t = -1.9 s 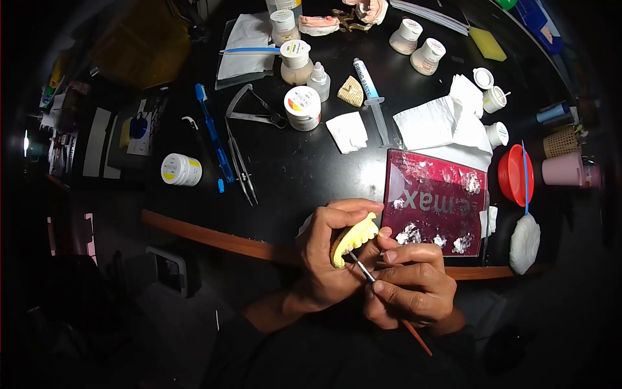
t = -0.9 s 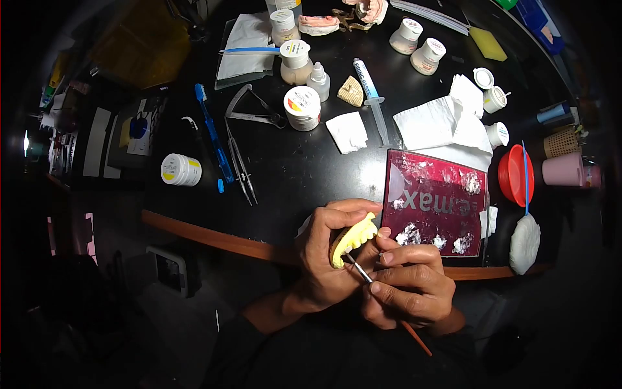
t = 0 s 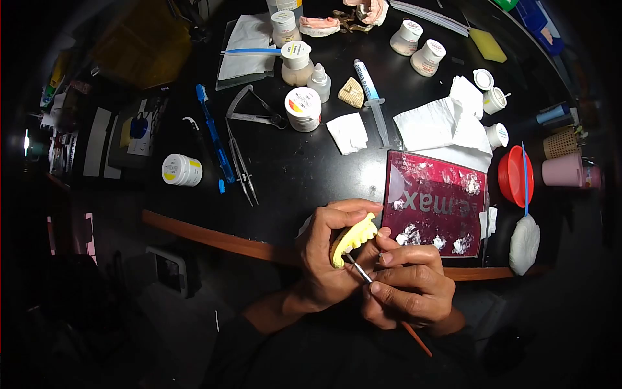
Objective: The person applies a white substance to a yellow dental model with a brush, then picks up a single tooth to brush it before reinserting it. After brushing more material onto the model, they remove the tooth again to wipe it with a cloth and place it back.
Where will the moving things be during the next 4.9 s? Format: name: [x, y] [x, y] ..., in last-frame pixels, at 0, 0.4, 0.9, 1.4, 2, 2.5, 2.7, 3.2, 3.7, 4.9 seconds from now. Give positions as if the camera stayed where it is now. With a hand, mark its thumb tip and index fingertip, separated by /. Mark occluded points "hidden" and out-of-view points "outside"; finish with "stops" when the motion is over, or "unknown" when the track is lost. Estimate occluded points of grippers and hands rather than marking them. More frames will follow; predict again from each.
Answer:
thin brush with orange handle: [389, 303] [393, 303] [391, 302] [390, 303] [391, 304] [397, 306] [396, 306] [394, 305] [394, 306] [407, 299]
small white tooth crown: hidden hidden hidden hidden hidden [351, 249] [350, 249] [350, 248] [350, 249] [354, 236]
left hand: [383, 240]/[361, 216] [382, 238]/[361, 216] [385, 240]/[360, 216] [386, 239]/[360, 217] [386, 240]/[361, 215] [394, 253]/[371, 220] [393, 254]/[370, 219] [394, 249]/[373, 218] [395, 254]/[372, 219] [392, 244]/[368, 200]
right hand: [356, 300]/[366, 289] [362, 288]/[374, 287] [360, 292]/[371, 284] [360, 292]/[369, 286] [358, 297]/[371, 288] [365, 292]/[379, 291] [361, 293]/[376, 286] [357, 295]/[372, 285] [358, 293]/[374, 289] [380, 274]/[391, 273]

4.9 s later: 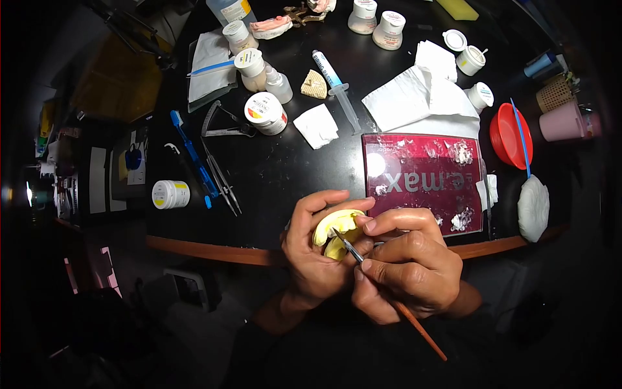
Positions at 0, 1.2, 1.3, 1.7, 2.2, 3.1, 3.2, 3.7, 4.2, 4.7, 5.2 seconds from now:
yellow dental model: [337, 230] [352, 262] [350, 263] [347, 264] [348, 267] [347, 272] [347, 273] [348, 271] [344, 271] [340, 270] [338, 270]
thin brush with orange handle: [389, 294] [448, 248] [449, 248] [439, 253] [435, 250] [436, 250] [435, 250] [436, 248] [441, 253] [427, 277] [419, 288]
small white tooth crown: [331, 232] [359, 246] [357, 248] [355, 248] [356, 251] [356, 256] [355, 257] [356, 255] [353, 256] [346, 254] [342, 257]
left hand: [374, 234]/[340, 193] [373, 282]/[373, 244] [369, 285]/[373, 245] [367, 285]/[372, 243] [364, 285]/[367, 252] [358, 290]/[361, 256] [358, 289]/[359, 256] [359, 289]/[359, 254] [357, 287]/[363, 254] [358, 300]/[366, 252] [354, 290]/[366, 255]
right hand: [358, 269]/[365, 268] [412, 239]/[417, 240] [409, 241]/[416, 244] [398, 245]/[410, 249] [396, 245]/[408, 249] [398, 247]/[405, 251] [397, 249]/[403, 250] [399, 246]/[404, 251] [403, 249]/[410, 251] [387, 266]/[399, 266] [383, 276]/[396, 279]

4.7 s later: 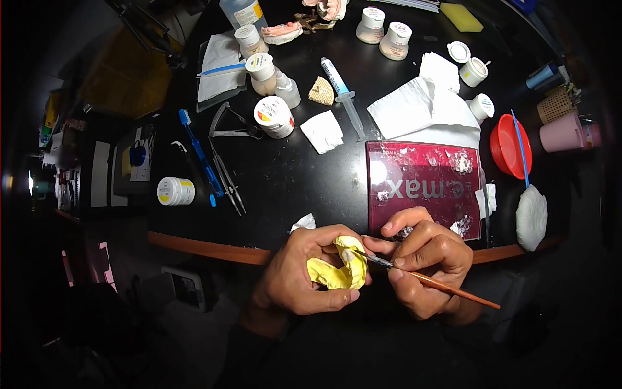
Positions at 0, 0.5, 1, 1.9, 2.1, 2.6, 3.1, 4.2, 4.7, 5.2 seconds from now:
yellow dental model: [342, 270] [340, 271] [341, 271] [345, 264] [346, 264] [342, 249] [329, 250] [327, 251] [326, 253] [328, 242]
thin brush with orange handle: [426, 279] [418, 289] [422, 287] [416, 289] [416, 290] [418, 295] [394, 314] [388, 318] [395, 316] [414, 277]
small white tooth crown: [348, 256] [344, 258] [347, 258] [349, 249] [349, 249] [336, 248] [321, 262] [321, 267] [319, 268] [315, 248]
left hand: [358, 300]/[367, 254] [354, 291]/[367, 257] [357, 290]/[369, 255] [365, 290]/[368, 248] [363, 290]/[371, 246] [373, 260]/[352, 226] [366, 249]/[315, 229] [362, 242]/[313, 235] [359, 247]/[316, 237] [362, 240]/[321, 213]
right hand: [388, 268]/[399, 268] [383, 277]/[396, 280] [386, 274]/[396, 276] [382, 271]/[395, 271] [383, 272]/[396, 272] [386, 282]/[399, 278] [359, 297]/[371, 295] [358, 301]/[368, 301] [363, 302]/[371, 297] [385, 261]/[391, 247]

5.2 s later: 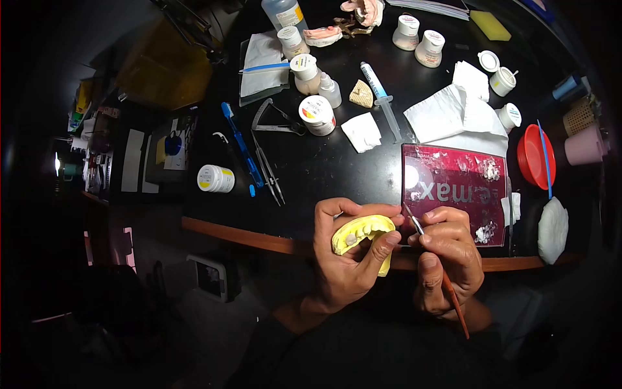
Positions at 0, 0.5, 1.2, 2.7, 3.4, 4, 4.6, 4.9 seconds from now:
yellow dental model: [363, 234] [368, 231] [373, 236] [379, 238] [384, 246] [388, 231] [389, 226] [391, 222]
thin brush with orange handle: [440, 271] [441, 269] [430, 265] [431, 267] [435, 272] [443, 262] stops
small white tooth crown: [351, 239] [358, 236] [367, 245] [373, 249] [378, 259] [379, 234] [378, 221] [380, 218]
left hand: [394, 235]/[359, 207] [389, 237]/[361, 195] [386, 248]/[363, 194] [379, 248]/[366, 209] [387, 261]/[374, 218] [387, 250]/[369, 185] [371, 230]/[364, 208] [377, 229]/[371, 213]
right hand: [415, 254]/[422, 241] [416, 245]/[415, 231] [392, 244]/[401, 230] [396, 246]/[404, 232] [398, 255]/[412, 240] [406, 229]/[415, 220] stops

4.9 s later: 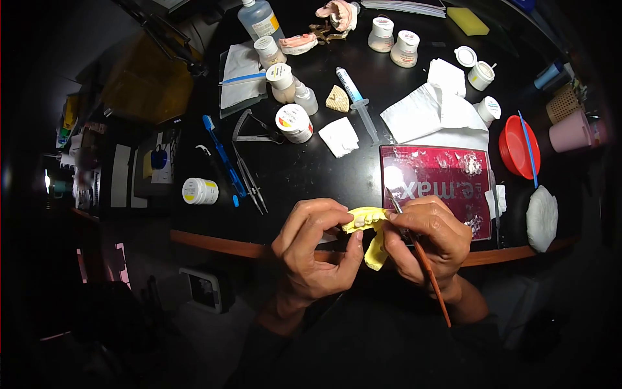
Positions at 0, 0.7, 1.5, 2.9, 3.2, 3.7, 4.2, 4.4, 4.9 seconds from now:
yellow dental model: [369, 224] [369, 218] [370, 218] [371, 217] [368, 218] [355, 219] [348, 219] [358, 221] [358, 221]
thin brush with orange handle: [422, 257] [416, 267] [410, 265] [411, 266] [411, 266] [399, 260] [385, 257] [444, 256] [453, 240]
small white tooth crown: [359, 221] [359, 220] [359, 222] [358, 223] [352, 229] [336, 227] [334, 225] [340, 222] [345, 214]
left hand: [357, 232]/[349, 217] [356, 226]/[354, 221] [353, 227]/[354, 220] [354, 226]/[352, 219] [348, 232]/[346, 225] [335, 230]/[329, 222] [335, 228]/[327, 218] [337, 227]/[331, 215] [340, 223]/[337, 211]
right hand: [388, 227]/[393, 217] [380, 238]/[391, 226] [378, 241]/[387, 227] [377, 239]/[388, 226] [379, 239]/[388, 226] [372, 230]/[375, 217] [366, 232]/[364, 221] [424, 229]/[423, 213] [423, 219]/[425, 214]

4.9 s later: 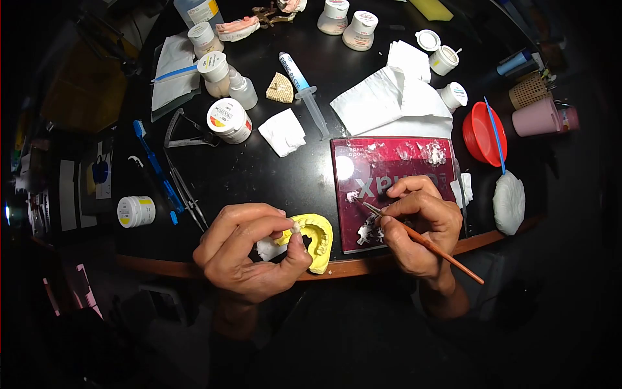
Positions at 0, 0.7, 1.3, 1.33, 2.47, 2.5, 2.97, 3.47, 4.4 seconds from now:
thin brush with orange handle: [424, 242] [413, 238] [375, 288] [372, 288] [359, 287] stops
small white tooth crown: [295, 227] [294, 225] [307, 233] stops
left hand: [292, 236]/[286, 224] [294, 231]/[286, 219] [313, 238]/[299, 226] stops
right hand: [387, 221]/[389, 216] [382, 218]/[385, 213] [346, 272]/[354, 264] [344, 274]/[353, 267] [323, 287]/[335, 273] stops

